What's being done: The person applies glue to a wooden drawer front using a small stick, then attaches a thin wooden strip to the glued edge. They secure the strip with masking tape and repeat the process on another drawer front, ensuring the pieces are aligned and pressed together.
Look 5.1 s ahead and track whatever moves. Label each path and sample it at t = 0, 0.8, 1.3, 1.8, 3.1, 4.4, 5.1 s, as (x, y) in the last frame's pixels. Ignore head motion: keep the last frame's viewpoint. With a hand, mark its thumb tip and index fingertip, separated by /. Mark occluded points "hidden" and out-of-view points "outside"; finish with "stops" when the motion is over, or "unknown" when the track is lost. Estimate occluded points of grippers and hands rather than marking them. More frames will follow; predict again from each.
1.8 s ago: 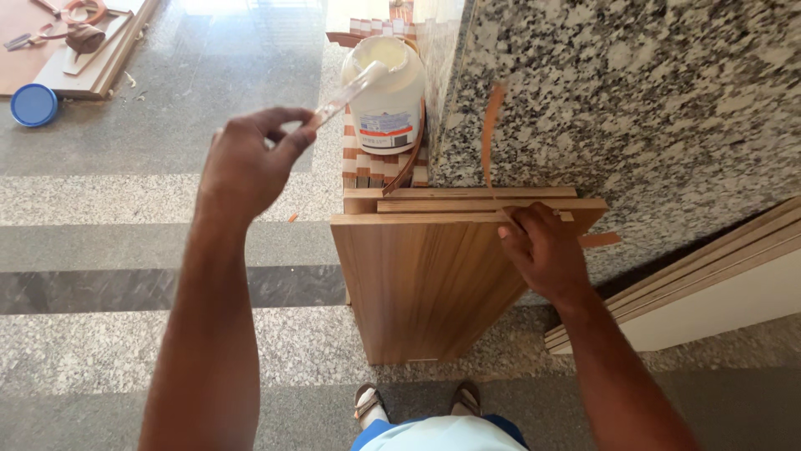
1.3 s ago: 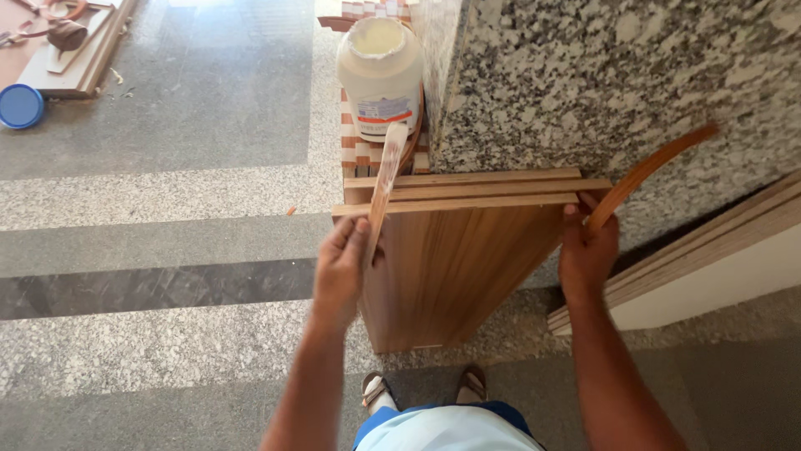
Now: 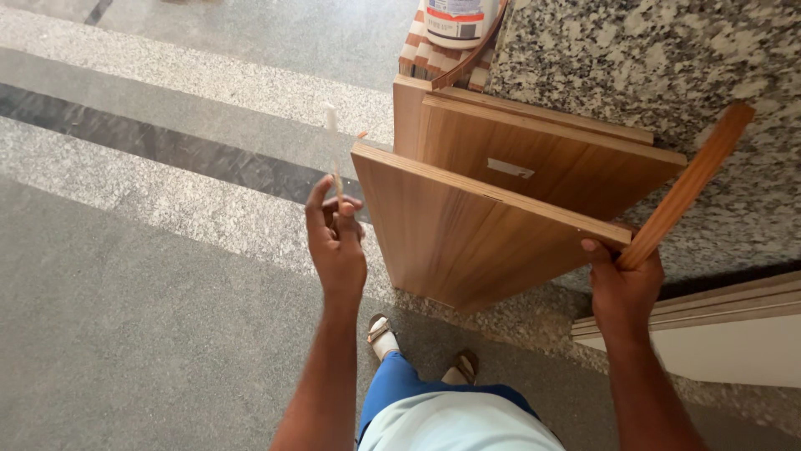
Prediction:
flat glue spreader stick: (335, 160) (320, 77) (335, 166) (361, 198) (318, 194) (423, 240) (427, 220)
wooden drawer front panel: (466, 241) (465, 255) (458, 247) (460, 249) (460, 248) (459, 253) (456, 254)
thin orange-brown wooden edging strip: (682, 194) (683, 216) (680, 208) (674, 205) (660, 209) (654, 209) (636, 223)
left hand: (348, 201)/(337, 178) (324, 131)/(347, 121) (340, 209)/(329, 184) (364, 244)/(349, 214) (297, 248)/(291, 224) (410, 294)/(403, 261) (421, 275)/(409, 245)
right hand: (586, 240)/(600, 231) (584, 267)/(603, 255) (580, 262)/(600, 251) (579, 262)/(598, 251) (573, 265)/(586, 259) (569, 267)/(583, 263) (560, 278)/(572, 279)

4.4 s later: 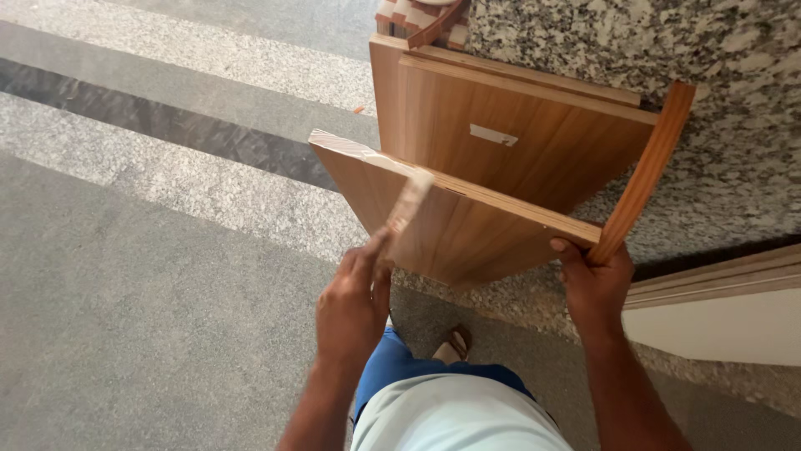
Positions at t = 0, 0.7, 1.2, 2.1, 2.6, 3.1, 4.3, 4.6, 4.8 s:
flat glue spreader stick: (404, 210) (407, 190) (362, 175) (431, 203) (395, 200) (372, 201) (529, 270) (448, 210) (444, 228)
wooden drawer front panel: (446, 225) (443, 228) (440, 230) (446, 236) (436, 237) (433, 240) (423, 234) (428, 238) (433, 237)
thin orange-brown wooden edging strip: (643, 179) (625, 196) (620, 199) (613, 198) (603, 203) (600, 205) (591, 205) stops
left hand: (390, 265)/(383, 232) (401, 246)/(388, 215) (338, 220)/(337, 193) (420, 257)/(410, 231) (369, 252)/(369, 223) (353, 256)/(346, 243) (489, 332)/(487, 297) (420, 262)/(417, 232) (417, 287)/(416, 257)
right hand: (555, 239)/(569, 236) (546, 252)/(559, 253) (543, 253)/(554, 253) (536, 255)/(545, 257) (531, 260)/(543, 258) (529, 262)/(538, 262) (528, 262)/(532, 255) (522, 263)/(532, 257) (521, 263)/(529, 259)

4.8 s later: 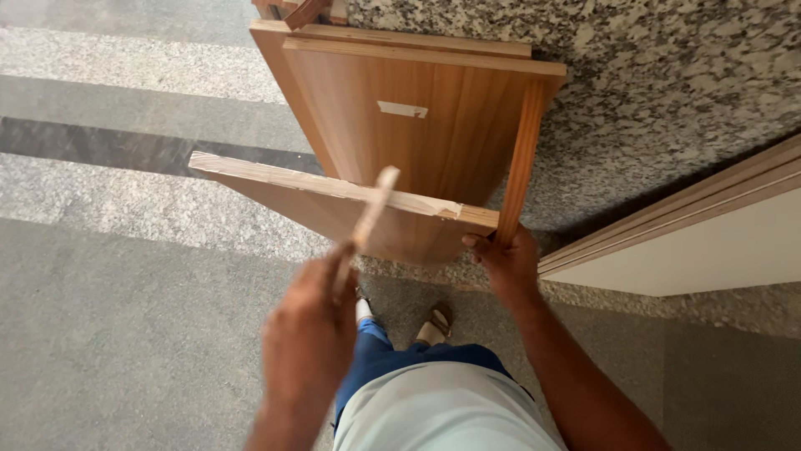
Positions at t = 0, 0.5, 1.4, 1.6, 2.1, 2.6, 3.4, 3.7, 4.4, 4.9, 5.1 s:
flat glue spreader stick: (372, 213) (447, 234) (443, 245) (468, 246) (434, 204) (490, 241) (420, 243) (329, 190) (396, 206) (403, 237) (489, 249)
wooden drawer front panel: (376, 223) (366, 222) (361, 220) (365, 224) (360, 219) (365, 221) stops
left hand: (352, 277)/(350, 246) (427, 301)/(419, 264) (418, 319)/(410, 285) (445, 314)/(439, 275) (413, 267)/(406, 228) (449, 312)/(448, 271) (389, 303)/(390, 267) (303, 247)/(301, 218) (387, 271)/(377, 239) (393, 305)/(385, 269) (453, 320)/(454, 278)

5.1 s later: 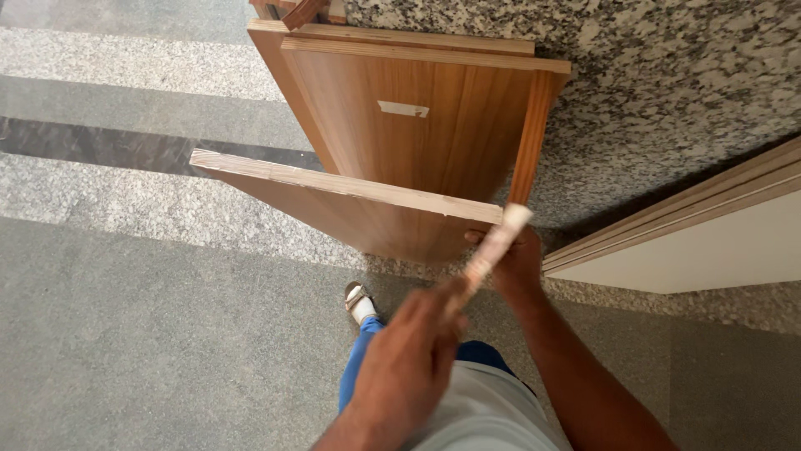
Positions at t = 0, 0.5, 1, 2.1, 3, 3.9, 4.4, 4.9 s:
flat glue spreader stick: (492, 251) (462, 245) (509, 244) (198, 198) (247, 188) (177, 149) outside hidden
wooden drawer front panel: (370, 220) (367, 220) (367, 221) (387, 217) (406, 218) (415, 225) (402, 228) (396, 232)
thin orange-brown wooden edging strip: (529, 153) (523, 161) (521, 161) (547, 147) (590, 152) (605, 171) (586, 192) (590, 199)
left hand: (456, 323)/(456, 280) (442, 316)/(437, 272) (461, 318)/(469, 274) (204, 252)/(188, 225) (219, 236)/(216, 210) (179, 208)/(161, 175) outside outside
right hand: (471, 232)/(474, 226) (465, 229)/(468, 230) (458, 229)/(483, 220) (484, 220)/(491, 217) (517, 227)/(516, 224) (529, 239)/(532, 234) (510, 232)/(513, 230) (511, 240)/(514, 239)

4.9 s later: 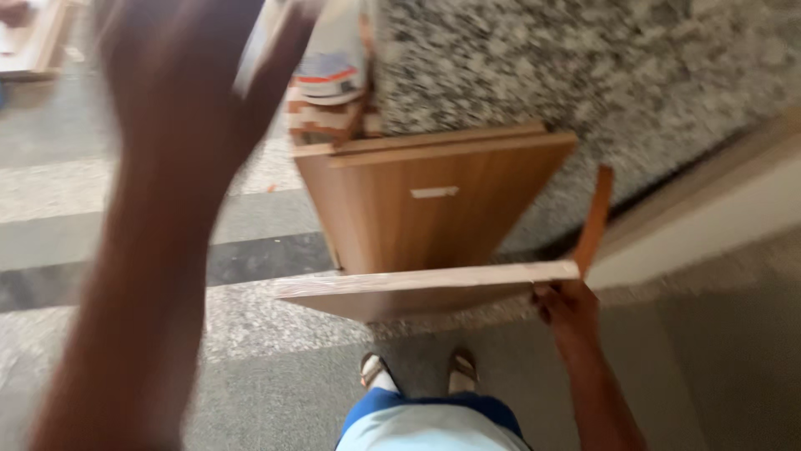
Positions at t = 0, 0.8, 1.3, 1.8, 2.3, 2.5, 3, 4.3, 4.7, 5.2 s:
wooden drawer front panel: (423, 298) (432, 285) (415, 294) (419, 287) (410, 292) (410, 292) (405, 297) (413, 292) (415, 289) (441, 286)
thin orange-brown wooden edging strip: (593, 225) (534, 224) (419, 240) (422, 234) (436, 253) (441, 258) (437, 264) (414, 261) (417, 261) (439, 252)
left hand: (275, 75)/(263, 62) (272, 291)/(299, 260) (250, 257)/(305, 245) (285, 247)/(294, 251) (285, 257)/(290, 261) (283, 257)/(281, 256) (299, 278)/(298, 263) (282, 283)/(285, 273) (350, 306)/(350, 249) (404, 295)/(417, 236)
right hand: (536, 278)/(536, 276) (597, 276)/(592, 236) (428, 264)/(412, 230) (423, 259)/(418, 224) (438, 284)/(431, 240) (437, 288)/(431, 243) (433, 292)/(427, 251) (525, 277)/(524, 246) (524, 274)/(522, 245) (531, 264)/(536, 240)

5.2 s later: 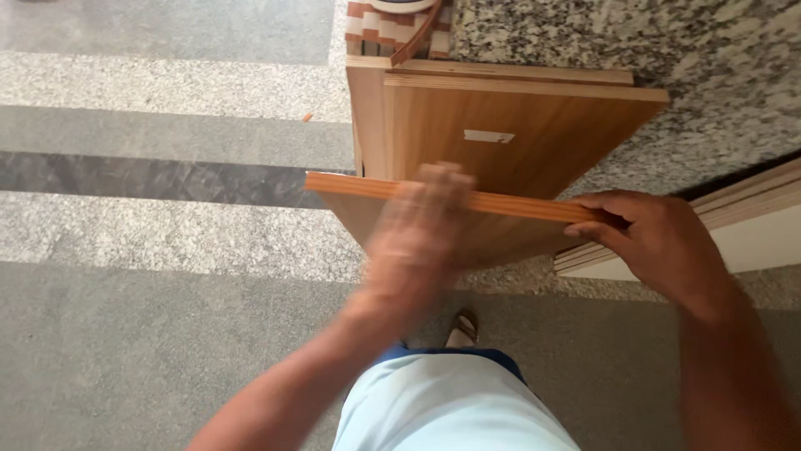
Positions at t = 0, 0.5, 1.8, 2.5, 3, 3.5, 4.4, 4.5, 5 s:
wooden drawer front panel: (471, 238) (452, 236) (440, 236) (441, 237) (438, 238) (436, 239) (459, 242) (462, 241) (440, 239)
thin orange-brown wooden edging strip: (476, 203) (468, 201) (449, 206) (446, 206) (444, 208) (443, 212) (468, 213) (474, 212) (475, 206)
left hand: (432, 240)/(458, 181) (342, 207)/(336, 171) (315, 208)/(317, 182) (309, 214)/(309, 186) (313, 217)/(313, 190) (314, 222)/(315, 196) (323, 214)/(323, 192) (336, 216)/(337, 179) (601, 266)/(568, 167)
right hand: (570, 233)/(580, 210) (572, 235)/(584, 213) (513, 273)/(567, 198) (556, 236)/(589, 192) (462, 239)/(509, 178) (531, 238)/(554, 192) (594, 240)/(610, 219) (594, 240)/(610, 219) (602, 236)/(614, 212)

